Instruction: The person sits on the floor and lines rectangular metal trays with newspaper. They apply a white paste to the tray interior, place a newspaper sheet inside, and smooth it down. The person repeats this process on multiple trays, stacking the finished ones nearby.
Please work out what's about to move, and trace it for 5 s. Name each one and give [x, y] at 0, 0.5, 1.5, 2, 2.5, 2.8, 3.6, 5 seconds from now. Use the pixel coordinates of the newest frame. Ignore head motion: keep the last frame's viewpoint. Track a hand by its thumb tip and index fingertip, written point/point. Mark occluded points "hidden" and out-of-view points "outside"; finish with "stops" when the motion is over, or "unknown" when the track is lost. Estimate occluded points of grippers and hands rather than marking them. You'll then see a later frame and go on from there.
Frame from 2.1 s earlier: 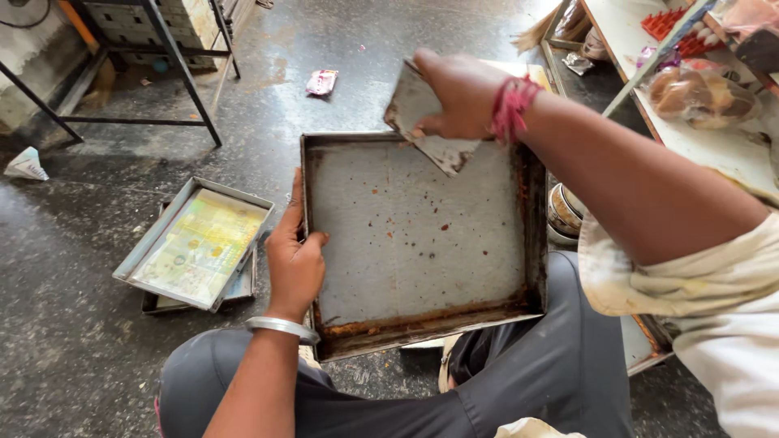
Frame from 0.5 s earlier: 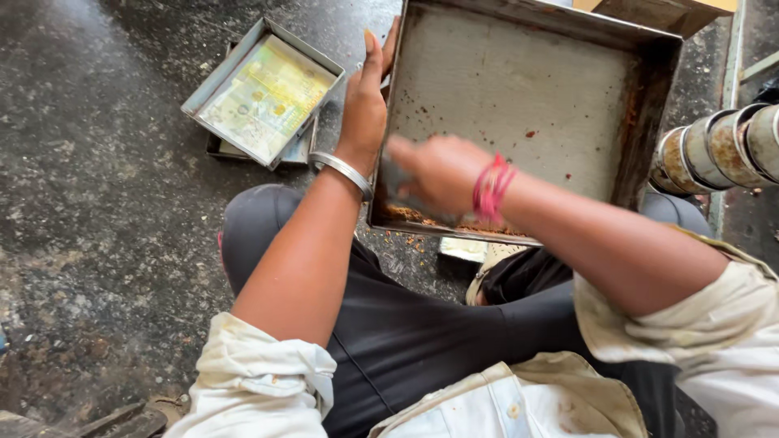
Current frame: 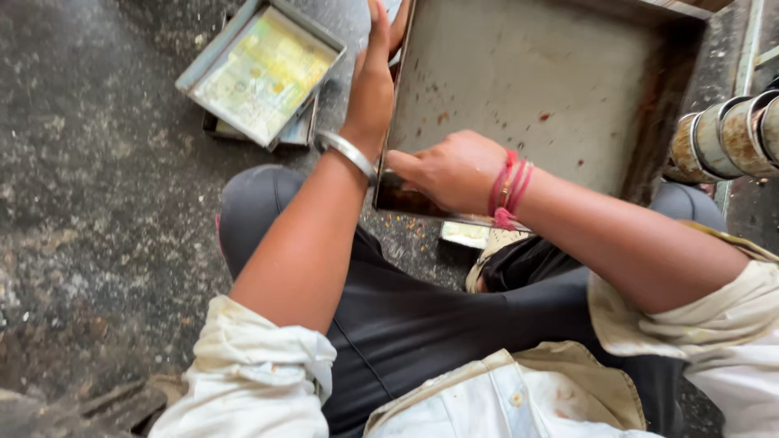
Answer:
large square metal baking tray: [538, 103] [545, 99] [528, 93] [549, 102] [554, 111] [540, 113] [536, 118] [542, 113]
flat metal scraper: [402, 183] [487, 188] [561, 175] [534, 174] [473, 198] [536, 207] [510, 206] [510, 205]
left hand: [368, 11]/outside [420, 26]/[437, 12] [410, 27]/[423, 28] [425, 24]/[435, 2] [427, 32]/[440, 32] [422, 35]/[431, 46] [431, 45]/[417, 79] [442, 57]/[444, 49]
right hand: [419, 173]/[416, 155] [490, 180]/[456, 181] [536, 214]/[515, 205] [520, 203]/[508, 201] [465, 209]/[448, 198] [550, 208]/[534, 185] [522, 212]/[520, 199] [494, 214]/[481, 180]

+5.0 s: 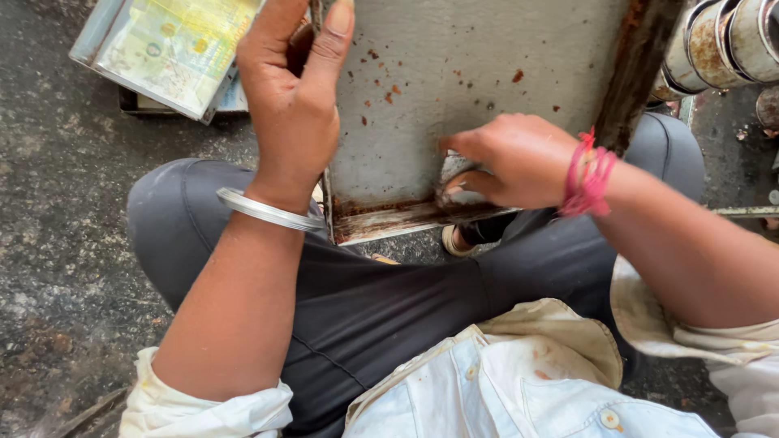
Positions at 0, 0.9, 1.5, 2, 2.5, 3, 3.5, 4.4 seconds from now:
large square metal baking tray: [477, 73] [455, 72] [461, 64] [453, 62] [456, 44] [476, 57] [478, 57] [464, 46]
flat metal scraper: [463, 178] [502, 157] [454, 152] [586, 56] [534, 166] [575, 85] [590, 135] [554, 118]
left hand: [344, 15]/[346, 4] [326, 3]/outside outside [332, 8]/outside [317, 28]/outside [330, 21]/outside [347, 27]/outside [323, 23]/outside
right hand: [446, 190]/[429, 153] [466, 208]/[452, 194] [422, 191]/[427, 178] [582, 57]/[545, 54] [575, 150]/[537, 137] [591, 87]/[567, 73] [573, 119]/[572, 105] [551, 116]/[546, 104]

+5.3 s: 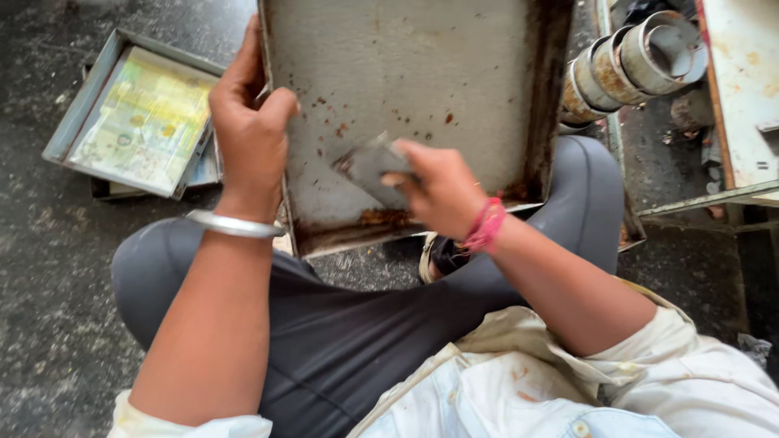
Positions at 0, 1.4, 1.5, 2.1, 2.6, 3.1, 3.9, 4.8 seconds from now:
large square metal baking tray: [411, 97] [377, 94] [372, 96] [332, 94] [313, 93] [291, 41] [224, 72] [265, 90]
flat metal scraper: [377, 168] [189, 287] [321, 243] [390, 84] [422, 10] outside outside [417, 136]
left hand: [285, 96]/[261, 13] [250, 65]/[254, 77] [245, 79]/[242, 83] unknown
right hand: [415, 174]/[405, 155] [333, 213]/[309, 209] [402, 206]/[365, 203] unknown

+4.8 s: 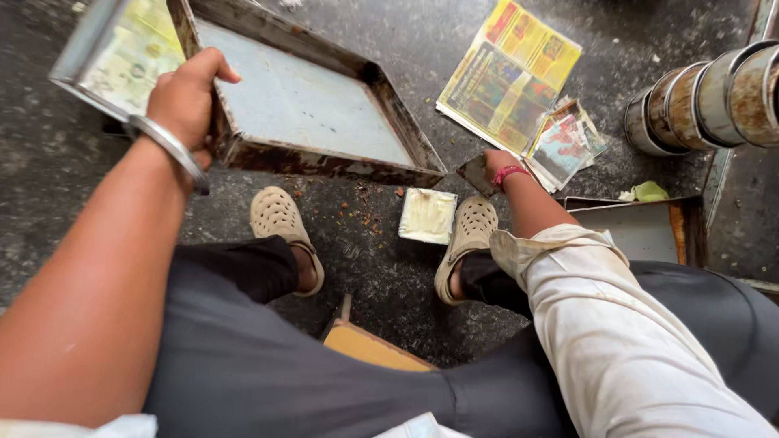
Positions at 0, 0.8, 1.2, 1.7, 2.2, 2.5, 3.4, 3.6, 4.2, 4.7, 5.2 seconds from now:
large square metal baking tray: [304, 95] [315, 88] [295, 67] outside [394, 73] [389, 49] [361, 50] [337, 51] [382, 65] [358, 62] [359, 56]
flat metal scraper: [478, 174] [481, 201] stops
left hand: [231, 70]/[225, 83] [239, 65]/[234, 75] [204, 69]/[205, 69] [195, 81]/[205, 71] [301, 95]/[294, 79] [319, 111]/[306, 94] [303, 143]/[265, 83] [300, 132]/[268, 86] [315, 136]/[288, 99] [297, 130]/[279, 84] [302, 128]/[283, 84]
right hand: [486, 166]/[488, 152] [442, 202]/[440, 193] [436, 225]/[440, 223] [588, 76]/[609, 80] [471, 60]/[476, 30] [438, 68]/[424, 32] [435, 77]/[407, 24] [394, 154]/[349, 106] [422, 78]/[394, 15] [430, 45]/outside [440, 76]/[411, 37]

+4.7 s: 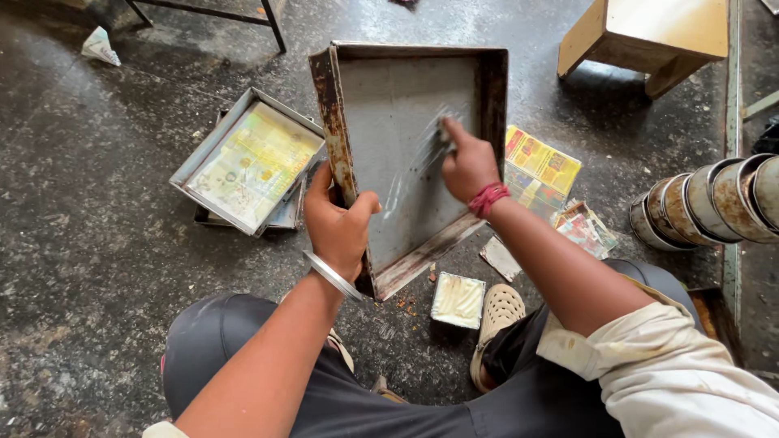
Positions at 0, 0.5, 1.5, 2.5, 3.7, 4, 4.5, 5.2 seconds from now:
large square metal baking tray: [411, 156] [413, 152] [425, 148] [386, 144] [428, 146] [454, 141] [424, 147] [433, 151]
left hand: [368, 197]/[359, 169] [372, 196]/[361, 169] [381, 196]/[366, 160] [338, 177]/[331, 152] [331, 177]/[324, 134] [336, 181]/[317, 123] [331, 179]/[307, 125] [320, 172]/[306, 112]
right hand: [454, 148]/[443, 118] [463, 167]/[443, 143] [466, 160]/[452, 133] [423, 230]/[424, 224] [474, 249]/[461, 225] [396, 293]/[394, 261] [413, 282]/[419, 252] [516, 246]/[485, 218]

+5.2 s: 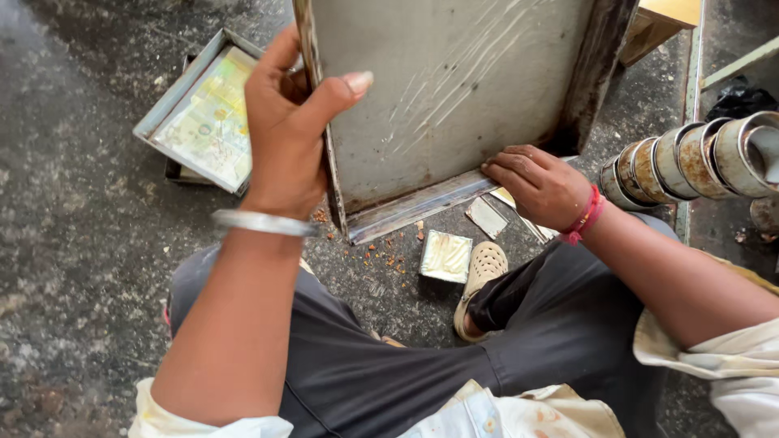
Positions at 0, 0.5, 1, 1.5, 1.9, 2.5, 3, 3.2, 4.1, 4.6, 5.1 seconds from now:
large square metal baking tray: [456, 73] outside [315, 7] [354, 11] [389, 55] outside [316, 12] [353, 3] outside [319, 18] outside
left hand: [336, 86]/[319, 19] [257, 69]/[238, 64] [262, 62]/[239, 33] [280, 62]/[255, 18] [306, 58]/[303, 52] [358, 82]/[287, 29] [299, 72]/[269, 54] [312, 50]/[285, 27] [295, 43]/outside [300, 90]/[295, 80] [289, 73]/[262, 41]
right hand: [515, 194]/[488, 164] [327, 133]/[308, 111] [369, 177]/[352, 161] [378, 188]/[363, 161] [443, 196]/[402, 177] [397, 125]/[368, 91] [357, 160]/[352, 151] [373, 141]/[380, 125] [486, 123]/[463, 108] [397, 167]/[379, 154] [386, 169]/[380, 149]

